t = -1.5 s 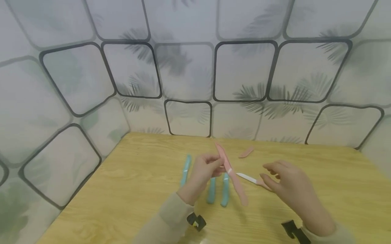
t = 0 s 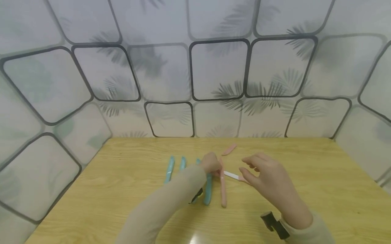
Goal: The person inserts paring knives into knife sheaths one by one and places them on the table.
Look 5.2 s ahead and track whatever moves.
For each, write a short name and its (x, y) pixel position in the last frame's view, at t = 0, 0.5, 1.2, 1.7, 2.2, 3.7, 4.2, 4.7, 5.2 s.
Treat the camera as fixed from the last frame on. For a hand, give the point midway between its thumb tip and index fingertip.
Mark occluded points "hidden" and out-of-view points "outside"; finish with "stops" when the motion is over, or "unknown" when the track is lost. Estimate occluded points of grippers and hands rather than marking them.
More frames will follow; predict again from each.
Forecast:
pink knife sheath: (230, 150) (230, 150) (230, 150) (230, 150) (230, 150) (234, 149) (232, 143) (223, 133) (206, 146)
left hand: (219, 168) (217, 167) (218, 167) (220, 161) (234, 147) (235, 148) (233, 144) (220, 133) (197, 143)
right hand: (241, 166) (242, 165) (242, 165) (243, 165) (248, 162) (258, 158) (257, 159) (252, 160) (247, 162)

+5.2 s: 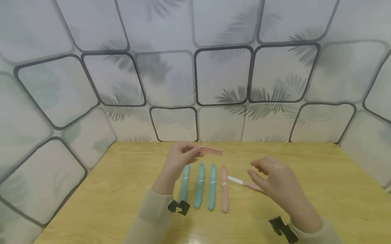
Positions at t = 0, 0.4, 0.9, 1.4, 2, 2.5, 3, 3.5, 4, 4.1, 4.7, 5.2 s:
pink knife sheath: (210, 150) (205, 150) (196, 159) (194, 162) stops
left hand: (201, 148) (199, 151) (192, 149) stops
right hand: (251, 168) (247, 170) (244, 171) (245, 172) (247, 175) (248, 179) (248, 184) (251, 186) (253, 187) (255, 188) stops

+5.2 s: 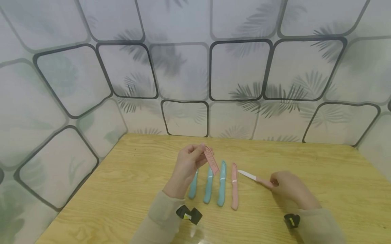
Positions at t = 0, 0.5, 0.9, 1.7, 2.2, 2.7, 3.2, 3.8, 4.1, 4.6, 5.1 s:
pink knife sheath: (211, 161) (207, 155) (199, 148) (202, 147) (203, 149) (208, 151) (211, 152) (215, 155) (217, 157) (221, 158) (222, 158)
pink paring knife with white blade: (258, 180) (257, 165) (245, 162) (236, 166) stops
left hand: (205, 146) (197, 144) (187, 140) (189, 141) (190, 141) (196, 144) (199, 145) (203, 148) (205, 149) (208, 151) (209, 151)
right hand: (268, 186) (271, 175) (262, 173) (254, 177) stops

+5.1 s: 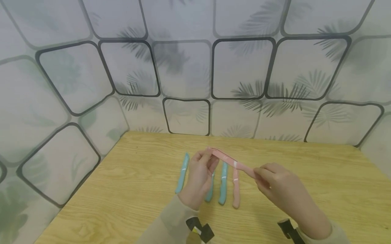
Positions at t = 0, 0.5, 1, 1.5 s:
pink knife sheath: (224, 157) (223, 151) (244, 158) hidden
pink paring knife with white blade: (239, 165) (239, 163) (257, 169) hidden
left hand: (211, 149) (204, 146) (191, 141) unknown
right hand: (254, 174) (252, 173) (266, 181) unknown

